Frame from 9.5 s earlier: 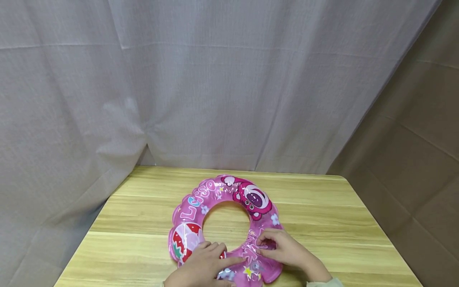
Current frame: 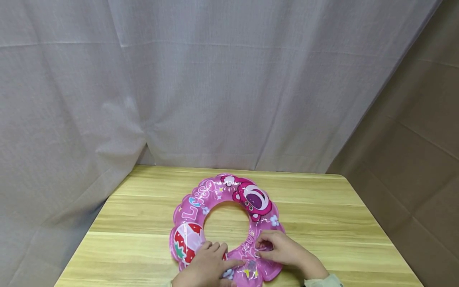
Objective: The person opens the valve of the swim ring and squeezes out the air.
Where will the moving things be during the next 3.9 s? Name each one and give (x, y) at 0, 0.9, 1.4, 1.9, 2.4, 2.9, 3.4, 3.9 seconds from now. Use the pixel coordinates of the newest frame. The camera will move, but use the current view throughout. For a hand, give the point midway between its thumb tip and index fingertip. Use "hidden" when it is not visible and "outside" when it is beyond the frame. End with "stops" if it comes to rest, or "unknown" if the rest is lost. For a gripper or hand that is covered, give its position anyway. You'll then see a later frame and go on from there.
left hand: (250, 274) (251, 273) (250, 273) (250, 273) (250, 270) (244, 263) (235, 241) (223, 242)

